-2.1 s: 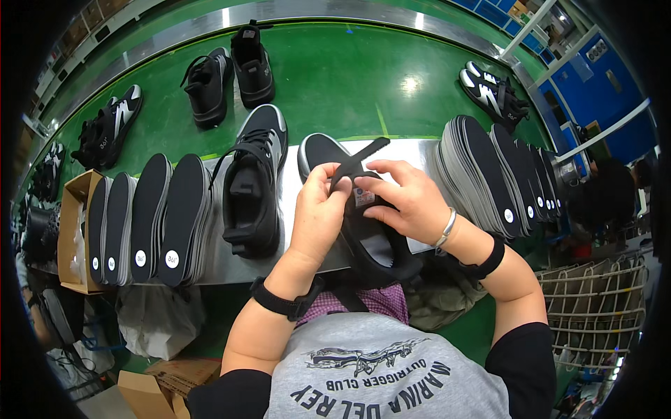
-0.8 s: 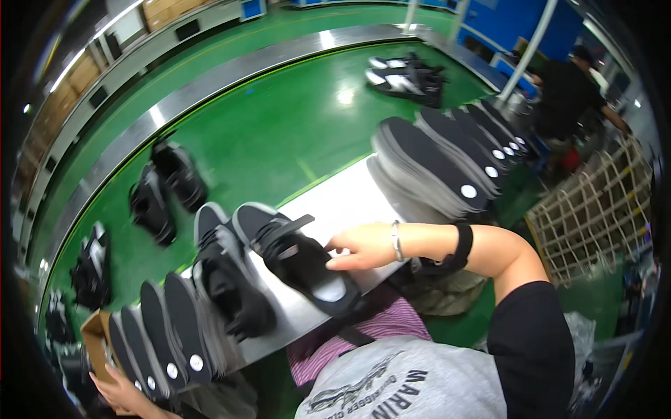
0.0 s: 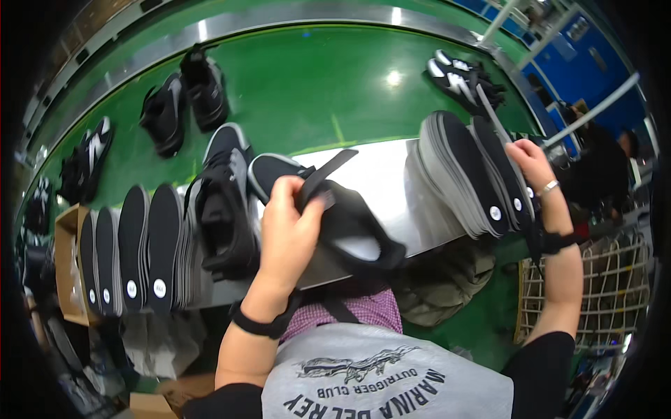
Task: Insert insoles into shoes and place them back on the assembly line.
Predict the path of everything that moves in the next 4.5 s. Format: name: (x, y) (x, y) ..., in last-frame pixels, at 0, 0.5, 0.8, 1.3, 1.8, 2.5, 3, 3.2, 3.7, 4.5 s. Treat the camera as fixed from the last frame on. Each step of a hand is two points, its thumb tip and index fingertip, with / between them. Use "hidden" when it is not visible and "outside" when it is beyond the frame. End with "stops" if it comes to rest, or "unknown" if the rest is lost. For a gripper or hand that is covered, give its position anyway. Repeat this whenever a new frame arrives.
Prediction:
black and silver sneaker: (327, 215) (323, 211) (317, 212) (318, 212) (323, 215) (318, 207) (323, 213) (346, 185) (374, 163) (374, 163)
black and silver sneaker: (226, 201) (226, 201) (226, 201) (226, 201) (226, 201) (226, 201) (226, 201) (226, 201) (260, 215) (264, 217)
black insole with grey underside: (503, 141) (396, 252) (377, 227) (368, 224) (361, 223) hidden hidden hidden hidden hidden
black insole with grey underside: hidden hidden hidden hidden hidden hidden hidden hidden (492, 157) (303, 222)
left hand: (317, 195)/(305, 193) (322, 194)/(309, 197) (316, 194)/(306, 198) (324, 194)/(309, 197) (319, 196)/(305, 198) outside outside/(322, 413) (262, 336)/(239, 306) (287, 278)/(283, 258) (258, 192)/(257, 194)
right hand: (502, 151)/(505, 154) (365, 242)/(375, 228) (417, 259)/(423, 236) (372, 244)/(369, 240) (387, 266)/(375, 244) (380, 265)/(377, 249) (382, 266)/(381, 251) (392, 231)/(395, 230) (452, 170)/(466, 153) (371, 240)/(372, 235)

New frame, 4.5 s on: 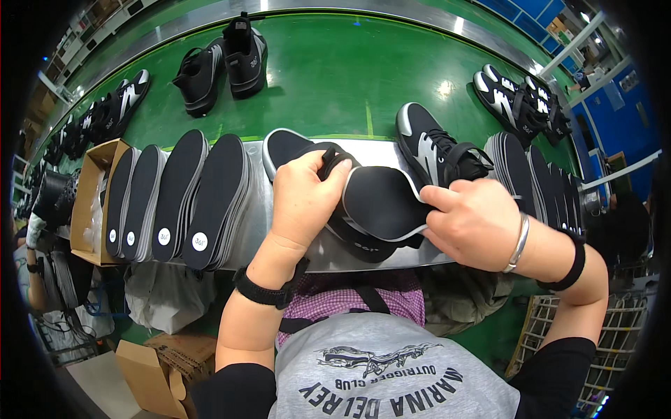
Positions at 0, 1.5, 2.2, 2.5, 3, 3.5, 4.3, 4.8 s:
black and silver sneaker: (440, 157) (440, 157) (440, 157) (440, 157) (440, 157) (448, 176) (383, 188) (346, 70)
black and silver sneaker: (330, 191) (336, 193) (355, 198) (352, 199) (341, 192) (341, 192) (319, 194) (314, 105)
left hand: (342, 163)/(338, 165) (340, 163)/(336, 163) (342, 170)/(345, 166) (341, 163)/(348, 164) (382, 229)/(400, 207) (75, 197)/(69, 190) (385, 270)/(363, 262) (340, 226)/(338, 198)
right hand: (445, 235)/(447, 230) (370, 234)/(366, 227) (358, 209)/(356, 206) (357, 185)/(357, 194) (392, 236)/(386, 243) (479, 239)/(467, 232) (396, 248)/(408, 235) (351, 99)/(370, 100)

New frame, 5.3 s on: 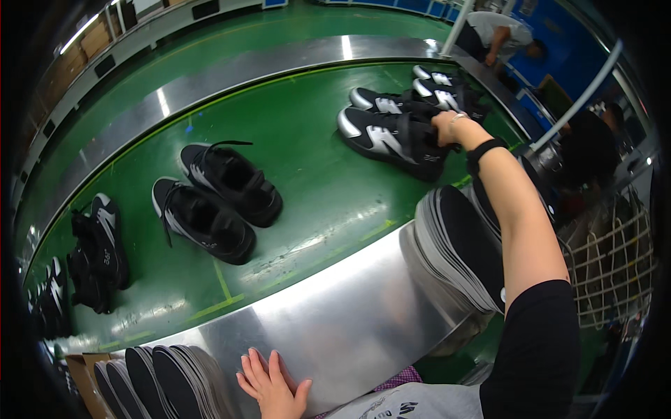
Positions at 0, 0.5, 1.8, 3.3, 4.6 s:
black and silver sneaker: (391, 141) (337, 116) (349, 356) (335, 340) (334, 380)
black and silver sneaker: (393, 107) (388, 87) (395, 310) stops
black insole with grey underside: (472, 241) (472, 241) (471, 224) hidden hidden
left hand: (309, 382)/(272, 353) (315, 384)/(278, 356) (344, 330)/(336, 321) (328, 311)/(324, 308) (324, 399)/(312, 380)
right hand: (443, 144)/(438, 130) (397, 112)/(398, 107) (476, 244)/(488, 222) (383, 347)/(375, 337) (369, 387)/(370, 383)

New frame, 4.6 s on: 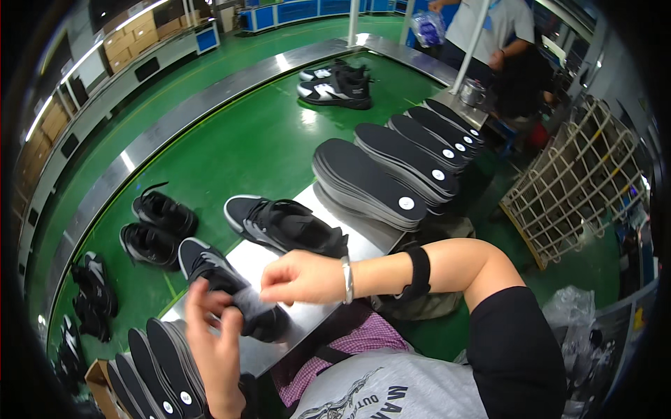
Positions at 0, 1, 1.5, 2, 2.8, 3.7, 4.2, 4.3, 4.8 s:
black and silver sneaker: (231, 288) (209, 285) (204, 289) stops
black and silver sneaker: (285, 227) (285, 227) (286, 247) (303, 260) (300, 262) (315, 257) (309, 257) (309, 255) (304, 255)
black insole with grey underside: (404, 155) (404, 153) (402, 146) (323, 233) (309, 198) (328, 175) (370, 269) (357, 268) (322, 256)
left hand: (223, 303)/(215, 288) (229, 334)/(210, 318) (288, 246)/(261, 204) (307, 253)/(297, 236) (291, 270)/(288, 244) (306, 245)/(298, 231) (294, 231)/(290, 226) (294, 231)/(291, 225) (287, 229)/(282, 226)
right hand: (264, 297)/(272, 300) (408, 163)/(414, 143) (402, 144)/(402, 147) (324, 243)/(323, 242) (306, 233)/(298, 218) (334, 179)/(334, 169) (365, 269)/(373, 269) (341, 264)/(348, 260) (356, 261)/(359, 248)

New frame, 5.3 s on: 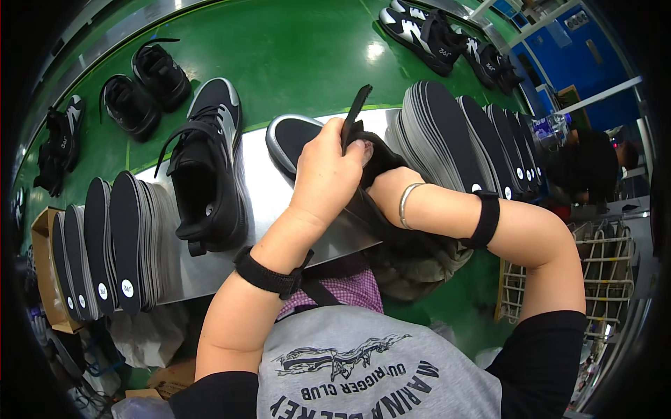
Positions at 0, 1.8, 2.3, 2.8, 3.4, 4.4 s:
black and silver sneaker: (209, 166) (209, 166) (209, 166) (237, 159) (212, 51) (212, 51)
black and silver sneaker: (346, 180) (312, 173) (310, 165) (298, 125) (255, 34) (255, 34)
black and silver sneaker: (418, 40) (418, 40) (418, 40) (418, 40) (399, 39) (300, 39)
black and silver sneaker: (428, 21) (428, 21) (428, 21) (428, 21) (406, 14) (367, 5)
left hand: (364, 145)/(352, 140) (154, 236)/(159, 219) (74, 272)/(57, 249) (248, 244)/(231, 199) (243, 263)/(203, 222) (265, 246)/(239, 200)
right hand: (386, 212)/(385, 208) (364, 263)/(354, 227) (339, 251)/(350, 230) (286, 170)/(301, 163) (425, 32)/(426, 29) (366, 33)/(369, 34)

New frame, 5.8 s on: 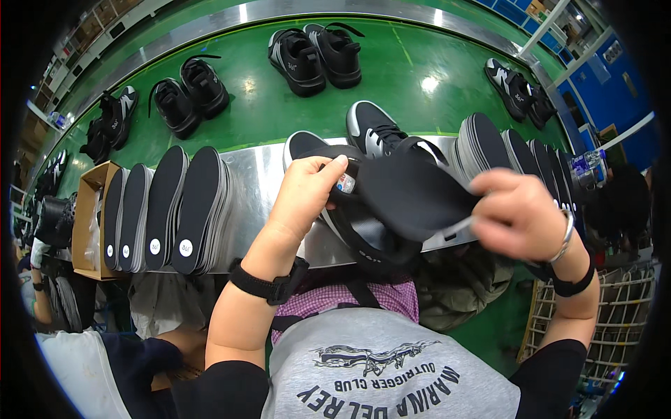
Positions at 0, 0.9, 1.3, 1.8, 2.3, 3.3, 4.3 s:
black and silver sneaker: (351, 204) (348, 200) (349, 203) (333, 204) (338, 206) (339, 208) (338, 185)
black and silver sneaker: (393, 147) (393, 147) (393, 147) (393, 147) (393, 147) (393, 147) (417, 168)
black insole with grey underside: (421, 197) (399, 216) (386, 232) hidden hidden hidden hidden
left hand: (348, 161)/(349, 175) (349, 157)/(343, 165) (346, 158)/(339, 171) (318, 164)/(313, 177) (318, 170)/(315, 170) (330, 170)/(330, 185) (78, 219)/(62, 219)
right hand: (485, 220)/(493, 221) (390, 223)/(402, 218) (411, 272)/(429, 238) (353, 241)/(355, 237) (374, 246)/(367, 238) (347, 189)/(352, 198) (451, 203)/(447, 173)

